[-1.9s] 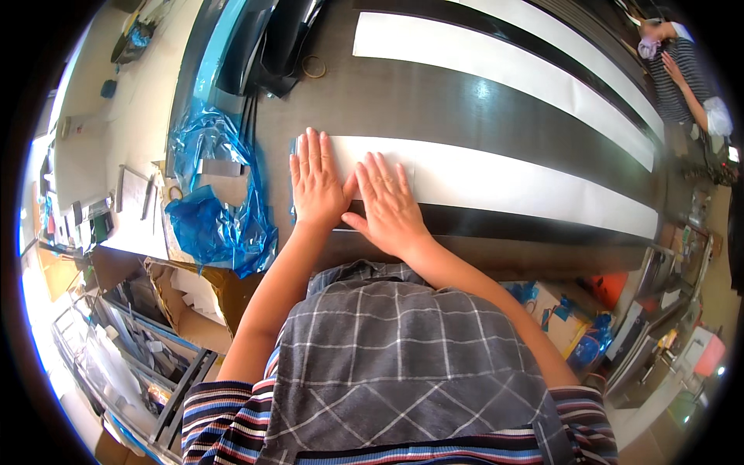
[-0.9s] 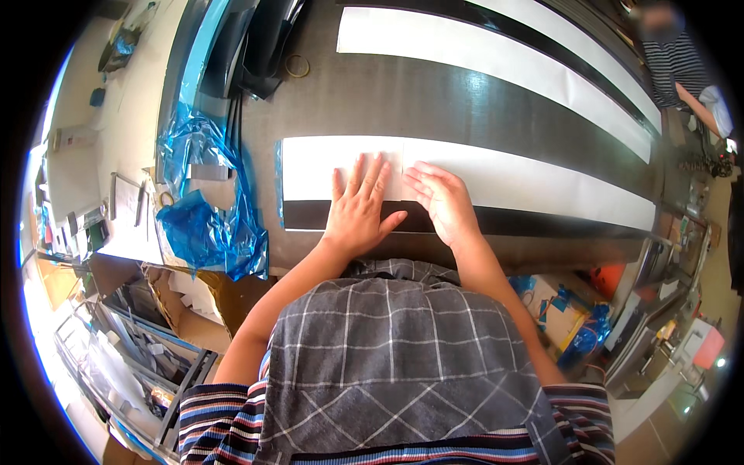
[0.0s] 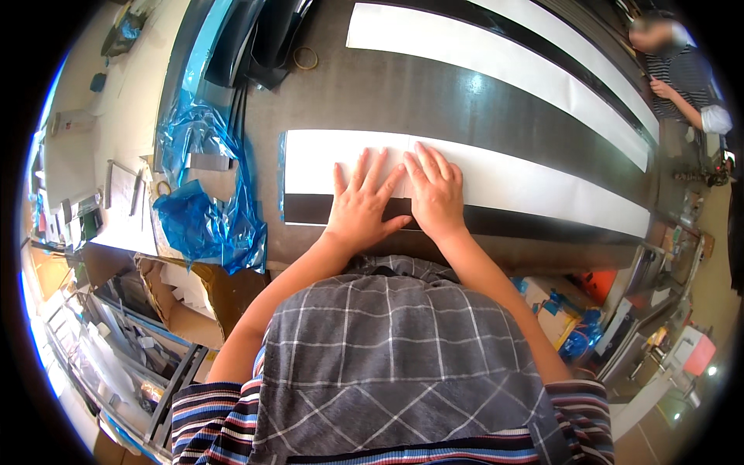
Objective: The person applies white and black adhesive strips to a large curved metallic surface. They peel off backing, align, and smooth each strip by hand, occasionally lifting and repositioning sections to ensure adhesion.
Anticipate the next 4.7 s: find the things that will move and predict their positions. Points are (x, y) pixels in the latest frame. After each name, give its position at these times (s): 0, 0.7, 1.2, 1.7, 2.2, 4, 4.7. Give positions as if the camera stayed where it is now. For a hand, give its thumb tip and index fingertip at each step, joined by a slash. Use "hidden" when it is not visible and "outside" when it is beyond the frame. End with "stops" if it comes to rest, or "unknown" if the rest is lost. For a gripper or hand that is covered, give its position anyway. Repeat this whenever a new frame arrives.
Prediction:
long black strip covered with white paper: (491, 188) (478, 185) (478, 185) (492, 193) (494, 192) (556, 194) (522, 180)
left hand: (405, 217)/(400, 164) (343, 172)/(305, 139) (257, 189)/(259, 178) (274, 187)/(269, 178) (266, 189)/(249, 181) (231, 146)/(218, 128) (259, 148)/(236, 138)
right hand: (415, 180)/(409, 155) (373, 170)/(395, 123) (448, 169)/(479, 134) (468, 184)/(499, 158) (462, 187)/(493, 158) (564, 217)/(560, 219) (563, 218)/(564, 237)

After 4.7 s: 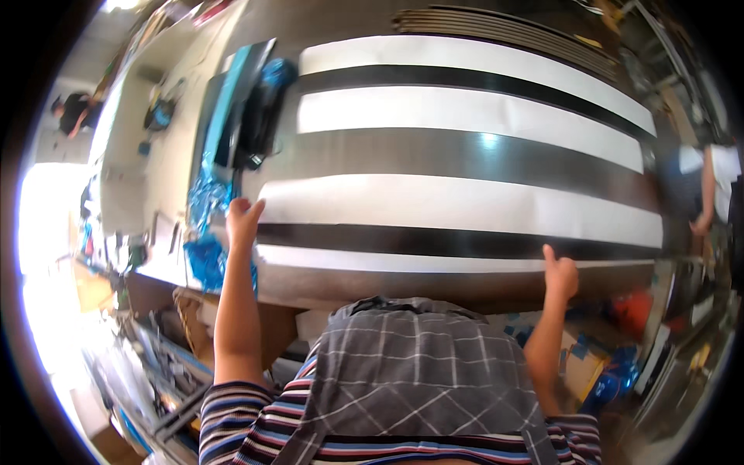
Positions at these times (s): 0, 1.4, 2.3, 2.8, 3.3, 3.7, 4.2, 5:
long black strip covered with white paper: (465, 214) (625, 81) (563, 43) (486, 39) (481, 39) (480, 20) (573, 144) (573, 144)
left hand: (256, 212)/(242, 205) (135, 35)/(142, 26) (293, 60)/(296, 55) (309, 79)/(285, 70) (325, 70)/(310, 56) (382, 75)/(368, 52) (340, 66)/(308, 56) (330, 399)/(333, 398)
right hand: (542, 246)/(552, 268) (582, 152)/(580, 140) (581, 113)/(577, 116) (593, 127)/(592, 133) (593, 127)/(597, 137) unknown

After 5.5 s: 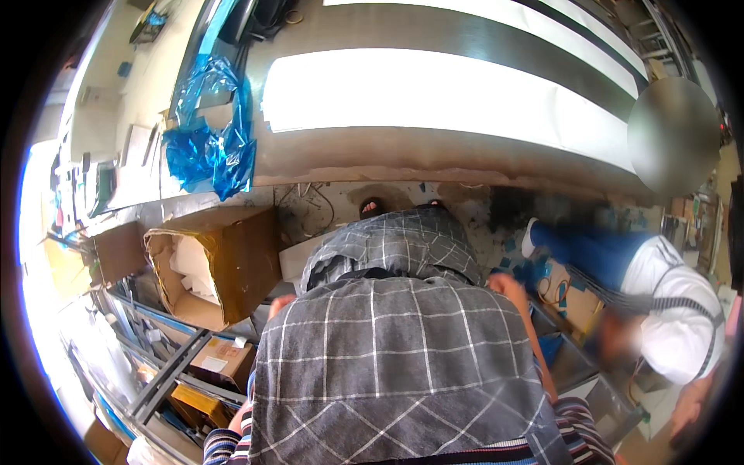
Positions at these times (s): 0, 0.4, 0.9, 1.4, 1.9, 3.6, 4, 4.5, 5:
black mesh pouch with strap: hidden hidden hidden hidden hidden (641, 159) (648, 140) (649, 133) (617, 146)
left hand: (300, 303)/(294, 294) (409, 257)/(421, 254) (481, 272)/(476, 259) (476, 266)/(469, 252) (424, 190)/(423, 186) (624, 144)/(618, 170) (618, 151)/(624, 164) (626, 160)/(629, 163) (592, 166)/(599, 180)
right hand: (489, 285)/(488, 285) (442, 277)/(444, 266) (496, 280)/(491, 269) (484, 273)/(479, 262) (515, 266)/(511, 262) unknown

